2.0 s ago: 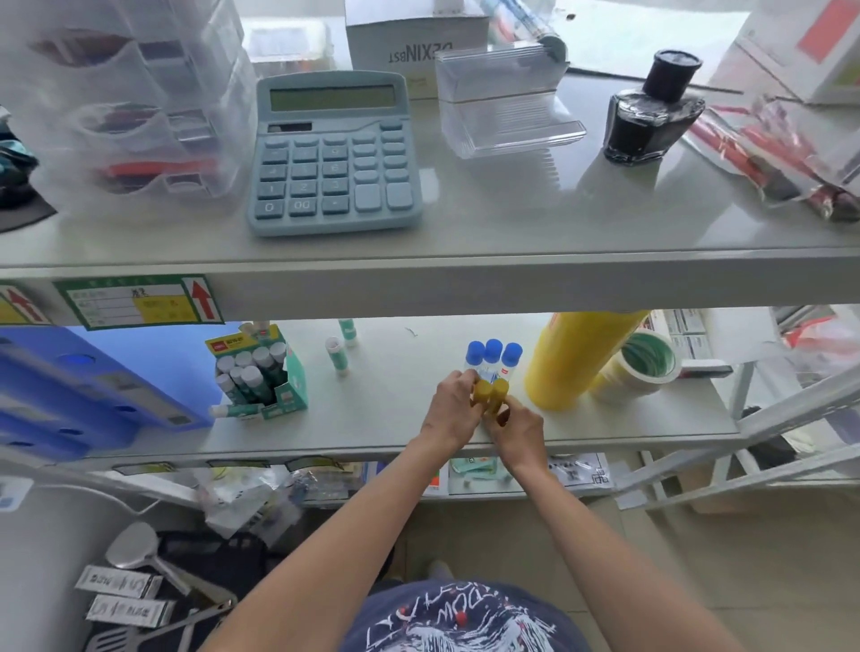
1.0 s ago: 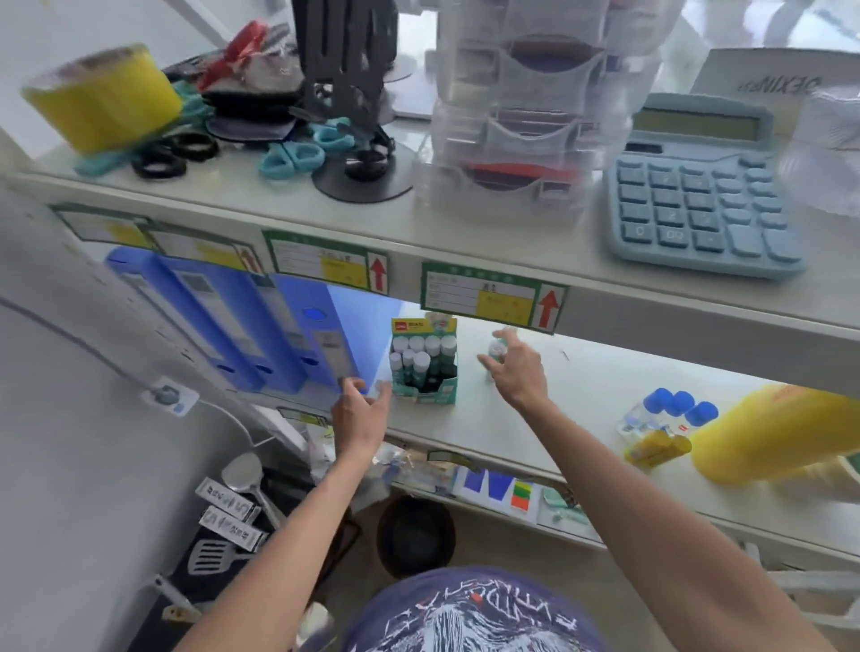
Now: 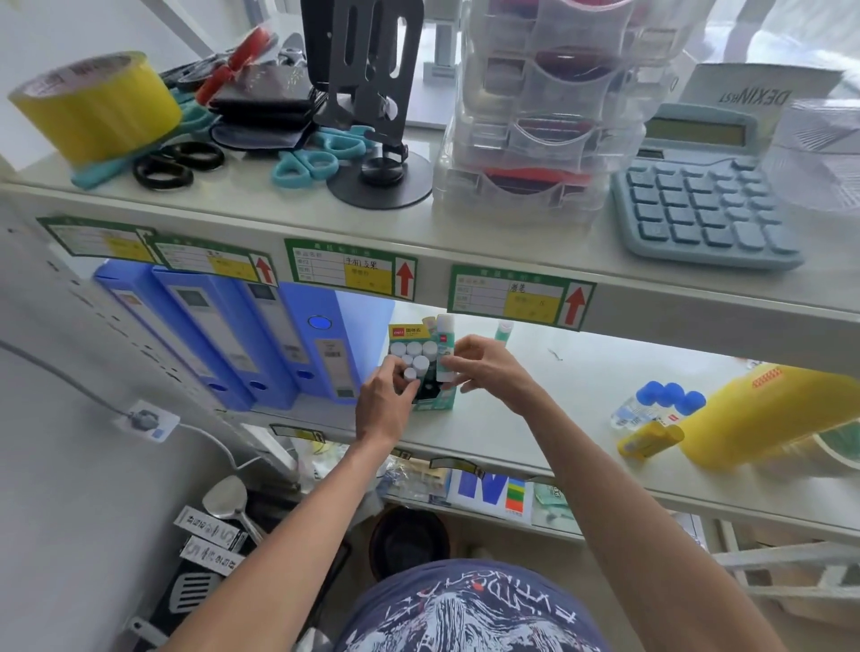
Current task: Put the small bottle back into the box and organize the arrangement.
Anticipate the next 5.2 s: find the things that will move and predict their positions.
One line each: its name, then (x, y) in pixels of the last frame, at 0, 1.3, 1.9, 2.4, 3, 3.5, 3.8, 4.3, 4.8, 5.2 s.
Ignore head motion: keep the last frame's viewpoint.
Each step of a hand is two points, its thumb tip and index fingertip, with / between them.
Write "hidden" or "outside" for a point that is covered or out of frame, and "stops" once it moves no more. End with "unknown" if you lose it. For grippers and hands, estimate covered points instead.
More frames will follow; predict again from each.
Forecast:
green glue stick with white cap: (504, 331) (502, 332) (480, 336) (475, 362) (449, 337) (448, 351) (447, 362) stops
green glue stick with white cap: (408, 376) hidden hidden hidden (412, 369) (388, 379) (390, 387) (392, 380) (397, 372) (399, 367)
left hand: (417, 382)/(407, 374) (436, 374)/(431, 347) (434, 367)/(434, 353) (428, 374)/(429, 352) (413, 374)/(408, 355) (393, 391)/(374, 391) (398, 391)/(385, 385) (398, 382)/(388, 375) (405, 374)/(390, 371) (404, 368)/(400, 372)
right hand: (440, 361)/(451, 358) (491, 335)/(497, 318) (499, 317)/(504, 318) (471, 371)/(476, 368) (440, 352)/(450, 336) (447, 373)/(445, 343) (440, 371)/(450, 348) stops

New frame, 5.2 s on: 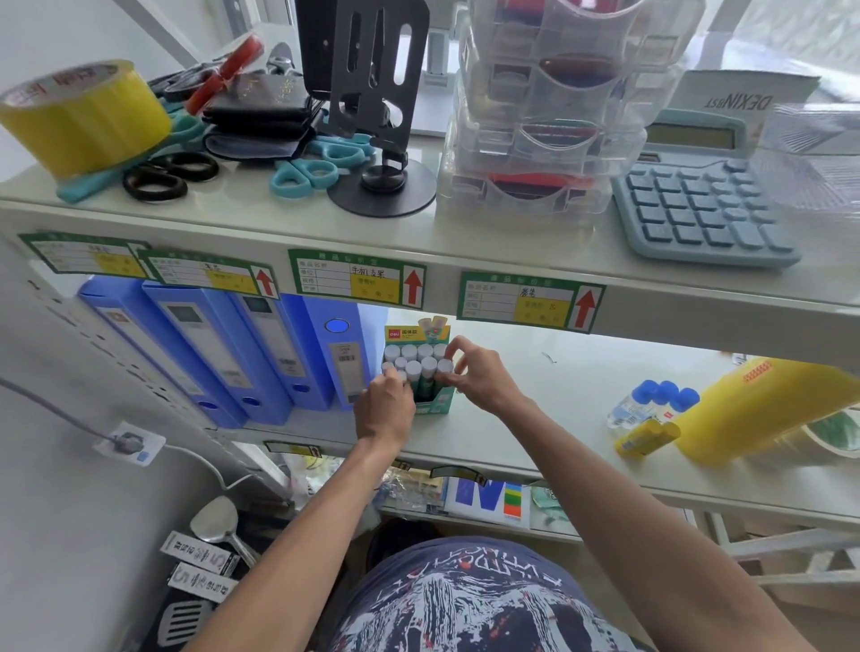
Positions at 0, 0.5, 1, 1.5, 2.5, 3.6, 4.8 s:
green display box of glue sticks: (419, 370) (417, 370) (440, 371) (541, 376) (569, 377) stops
green glue stick with white cap: (443, 371) (549, 376) stops
green glue stick with white cap: (396, 376) (397, 382) (423, 385) (423, 385) (524, 387) (535, 376) (538, 383)
left hand: (402, 377)/(397, 381) (392, 395)/(383, 391) (430, 397)/(411, 407) (521, 408)/(508, 406) (543, 390)/(531, 391) (548, 377)/(538, 379) (545, 388)/(533, 389)
right hand: (436, 375)/(449, 361) (423, 397)/(450, 381) (454, 396)/(461, 409) (558, 399)/(557, 413) (580, 441)/(580, 427) (574, 448)/(575, 447) (571, 448)/(568, 449)

